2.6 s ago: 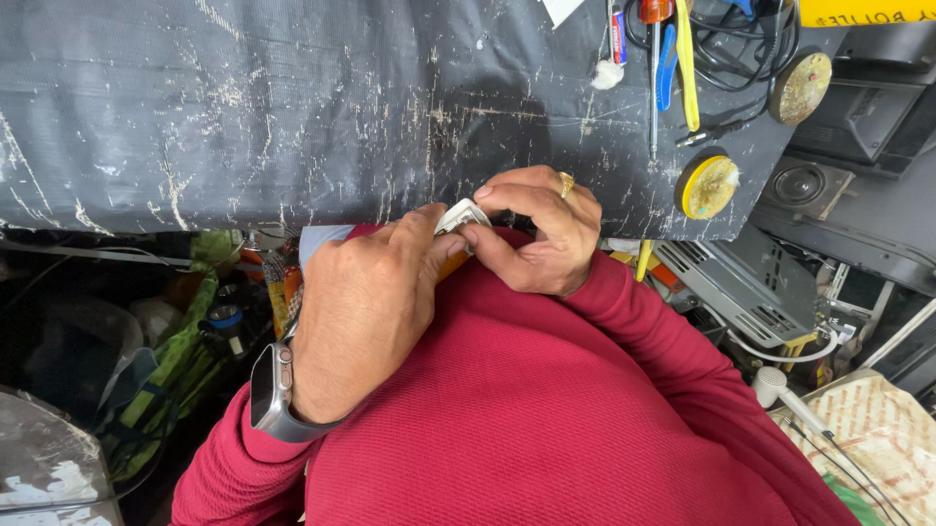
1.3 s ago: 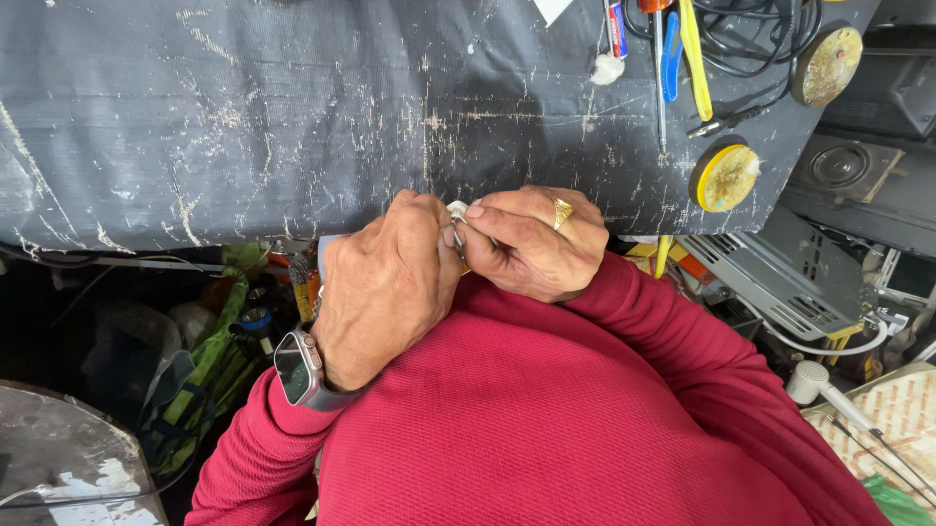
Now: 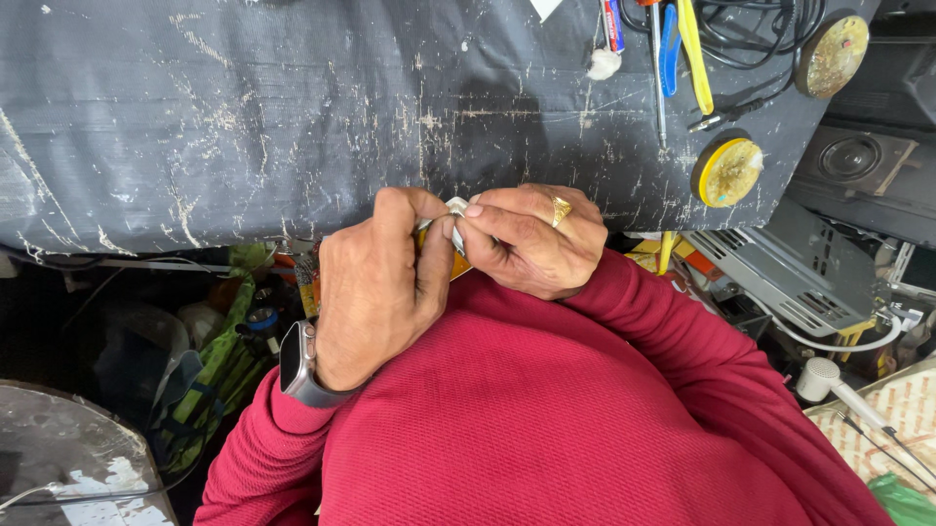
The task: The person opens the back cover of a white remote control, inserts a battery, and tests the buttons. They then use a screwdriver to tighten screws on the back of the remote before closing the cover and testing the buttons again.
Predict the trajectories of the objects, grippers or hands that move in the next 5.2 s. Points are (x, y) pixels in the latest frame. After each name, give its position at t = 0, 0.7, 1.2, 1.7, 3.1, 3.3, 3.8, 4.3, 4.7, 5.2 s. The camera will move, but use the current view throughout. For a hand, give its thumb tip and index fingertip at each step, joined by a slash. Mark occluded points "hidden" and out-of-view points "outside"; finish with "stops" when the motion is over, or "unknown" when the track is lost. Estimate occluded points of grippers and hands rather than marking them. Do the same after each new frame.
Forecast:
white remote body with orange circuit board: (450, 241) (415, 258) (383, 144) (400, 174) (352, 181) (328, 173) (326, 165) (316, 165) (327, 170) (326, 174)
small white battery cover: (546, 7) (546, 7) (546, 7) (546, 7) outside outside outside outside stops
left hand: (447, 216)/(428, 205) (366, 226)/(356, 177) (348, 179)/(341, 120) (371, 175)/(374, 125) (342, 128)/(347, 98) (312, 118)/(316, 91) (310, 106)/(320, 72) (300, 104)/(316, 67) (314, 116)/(334, 77) (300, 115)/(313, 61)
right hand: (460, 210)/(477, 207) (481, 214)/(468, 171) (495, 184)/(507, 138) (452, 196)/(441, 162) outside (521, 8)/outside outside outside outside outside

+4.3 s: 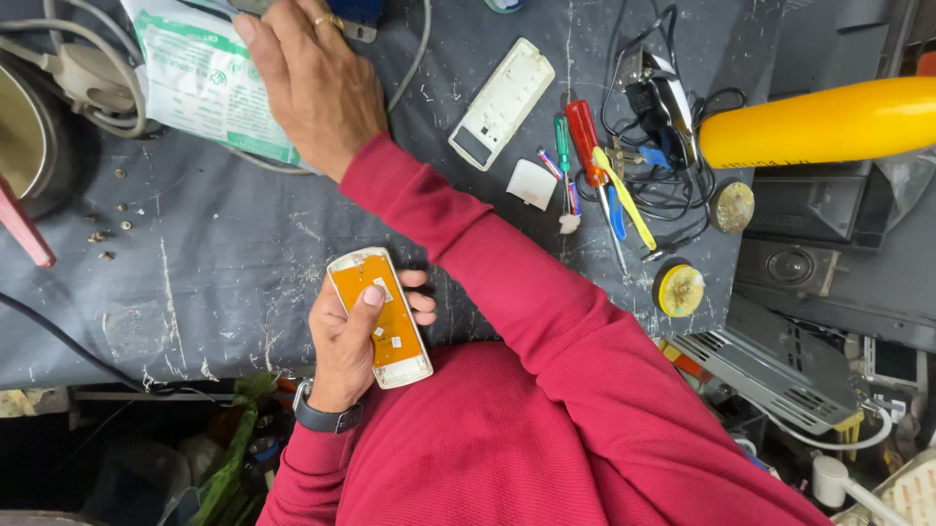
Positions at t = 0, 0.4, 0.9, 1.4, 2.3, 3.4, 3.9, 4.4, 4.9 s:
white remote body with orange circuit board: (380, 317) (384, 319) (384, 322) (378, 322) (375, 326) (394, 321) (399, 317) (402, 332) (405, 325)
soft cotton packet: (212, 80) (296, 178) stops
green-handled screwdriver: (563, 155) (563, 155) (563, 155) (563, 155) (563, 155) (563, 155) (563, 155) (563, 155) (566, 135)
tiny silver screw: hidden hidden hidden hidden (421, 211) (404, 259) hidden hidden hidden
left hand: (376, 281)/(382, 254) (380, 286)/(390, 257) (373, 286)/(378, 249) (371, 288)/(378, 250) (362, 292)/(372, 259) (396, 298)/(394, 264) (401, 299)/(396, 263) (408, 295)/(399, 254) (412, 290)/(409, 252)
right hand: (241, 29)/(265, 24) (466, 86)/(465, 84) (446, 85)/(456, 81) (428, 98)/(432, 96) (422, 207)/(424, 205) (421, 265)/(434, 234) (416, 272)/(418, 260) (452, 260)/(456, 229) (565, 143)/(578, 139)

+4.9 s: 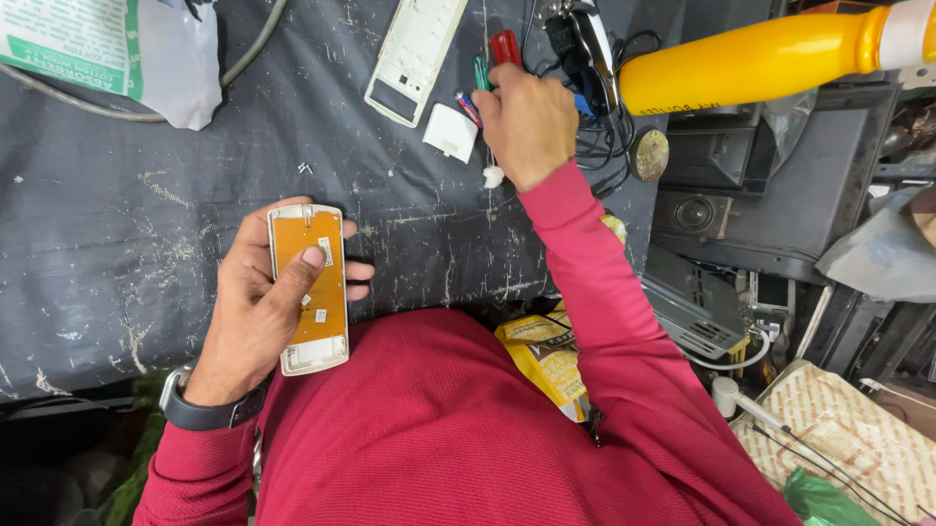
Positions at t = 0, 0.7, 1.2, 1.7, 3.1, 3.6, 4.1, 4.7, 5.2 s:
green-handled screwdriver: (481, 76) (455, 181) (401, 201) (391, 204) (361, 212) (364, 210) (364, 213) (347, 230) (333, 240)
left hand: (314, 249)/(309, 206) (311, 251)/(301, 201) (314, 251)/(310, 204) (314, 250)/(311, 205) (319, 249)/(308, 203) (320, 248)/(312, 205) (318, 251)/(315, 208) (317, 265)/(319, 218) (308, 269)/(313, 221)
right hand: (481, 86)/(495, 82) (452, 187)/(483, 137) (402, 208)/(424, 158) (389, 211)/(408, 164) (375, 217)/(369, 173) (357, 214)/(366, 166) (363, 224)/(358, 196) (400, 257)/(351, 228) (360, 260)/(334, 236)

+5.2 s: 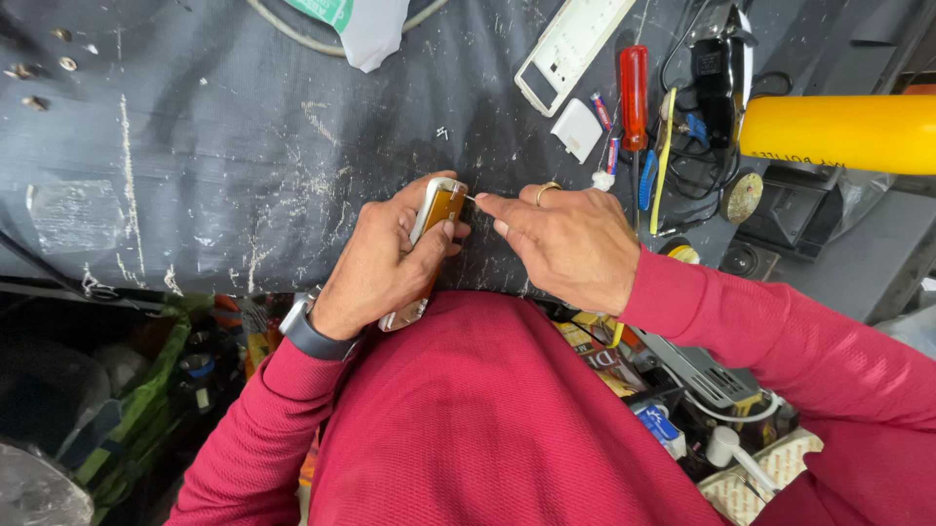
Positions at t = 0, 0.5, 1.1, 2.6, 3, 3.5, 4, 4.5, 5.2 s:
white remote body with orange circuit board: (429, 248) (412, 254) (422, 248) (418, 235) (418, 232) (420, 233) (427, 232) (437, 224) (436, 234)
green-handled screwdriver: (475, 200) (479, 136) (443, 121) (491, 247) (497, 268) (495, 269) (483, 250) (509, 255) (474, 242)
left hand: (445, 224)/(457, 177) (418, 274)/(422, 206) (434, 261)/(427, 200) (431, 252)/(420, 190) (431, 249)/(422, 190) (433, 249)/(422, 190) (438, 256)/(431, 190) (438, 256)/(430, 183) (430, 270)/(448, 187)
right hand: (501, 227)/(479, 197) (468, 141)/(468, 122) (458, 129)/(466, 123) (464, 249)/(463, 210) (502, 278)/(499, 260) (496, 277)/(494, 262) (487, 268)/(516, 260) (499, 265)/(507, 251) (501, 266)/(494, 242)

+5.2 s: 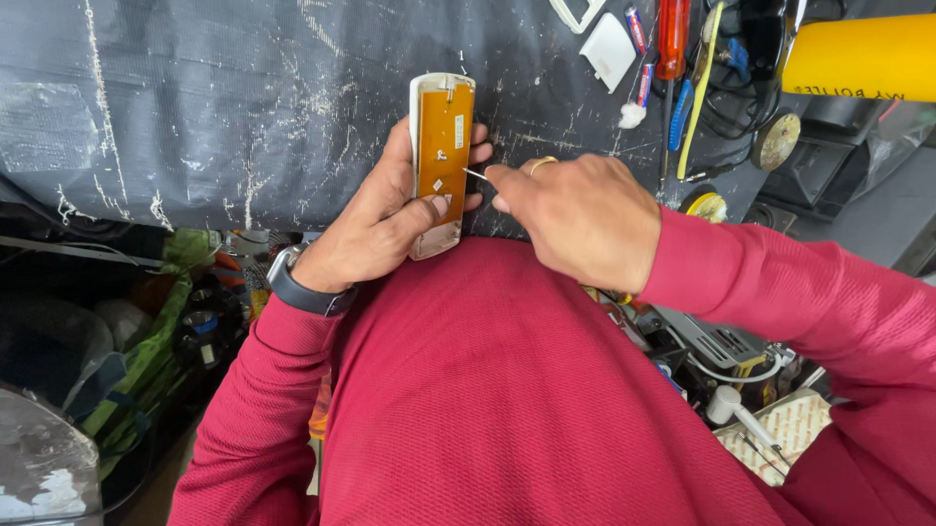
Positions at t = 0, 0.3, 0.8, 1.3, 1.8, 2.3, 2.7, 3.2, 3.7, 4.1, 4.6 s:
white remote body with orange circuit board: (440, 165) (437, 166) (436, 161) (438, 153) (439, 154) (441, 148) (431, 148) (432, 149) (434, 148) (434, 152) (438, 156)
green-handled screwdriver: (481, 177) (474, 176) (500, 188) (466, 179) (466, 177) (467, 172) (504, 191) (458, 172) (461, 171) (487, 187) (481, 185)
left hand: (434, 206)/(454, 111) (428, 208)/(450, 115) (434, 193)/(448, 113) (440, 188)/(437, 106) (440, 189)/(435, 107) (438, 185)/(429, 104) (435, 185)/(424, 109) (434, 187)/(422, 109) (437, 183)/(429, 104) stops
right hand: (511, 202)/(503, 178) (509, 214)/(491, 178) (504, 210)/(482, 170) (499, 213)/(482, 181) (502, 223)/(478, 179) (506, 202)/(478, 171) (510, 201)/(472, 170) (492, 204)/(468, 171) (503, 203)/(475, 173) (500, 195)/(477, 172) (493, 186)/(473, 169)

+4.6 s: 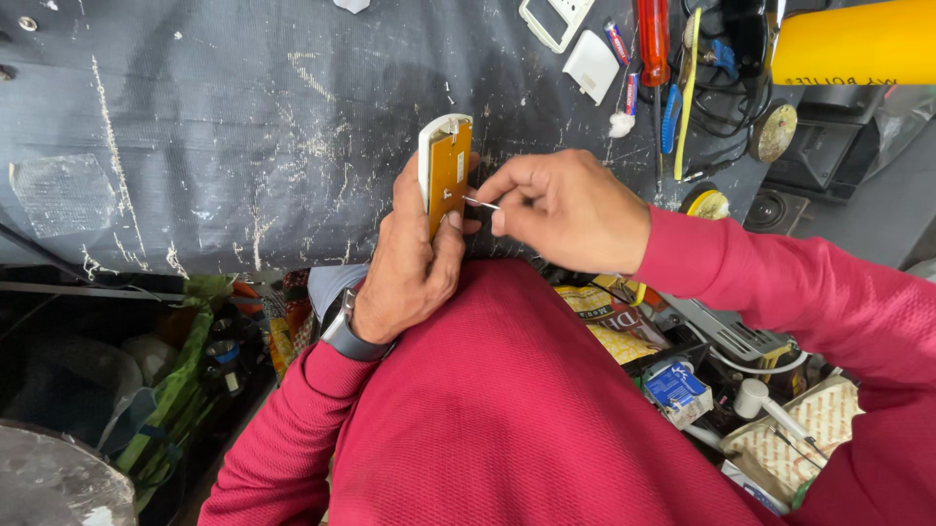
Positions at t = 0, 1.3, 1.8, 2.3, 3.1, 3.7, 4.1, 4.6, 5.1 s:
white remote body with orange circuit board: (446, 183) (398, 197) (413, 195) (415, 188) (429, 185) (434, 183) stops
green-handled screwdriver: (490, 206) (454, 111) (481, 116) (437, 147) (496, 142) (472, 179) (496, 187) (470, 176) (463, 169)
left hand: (451, 213)/(437, 135) (413, 220)/(377, 126) (419, 217)/(380, 120) (426, 218)/(394, 124) (428, 215)/(402, 120) (432, 213)/(407, 121) stops
right hand: (502, 207)/(481, 190) (469, 119)/(461, 104) (456, 124)/(454, 115) (425, 158)/(429, 138) (508, 173)/(497, 114) (494, 199)/(483, 183) (502, 195)/(489, 181) (496, 207)/(501, 179) (504, 198)/(504, 182)

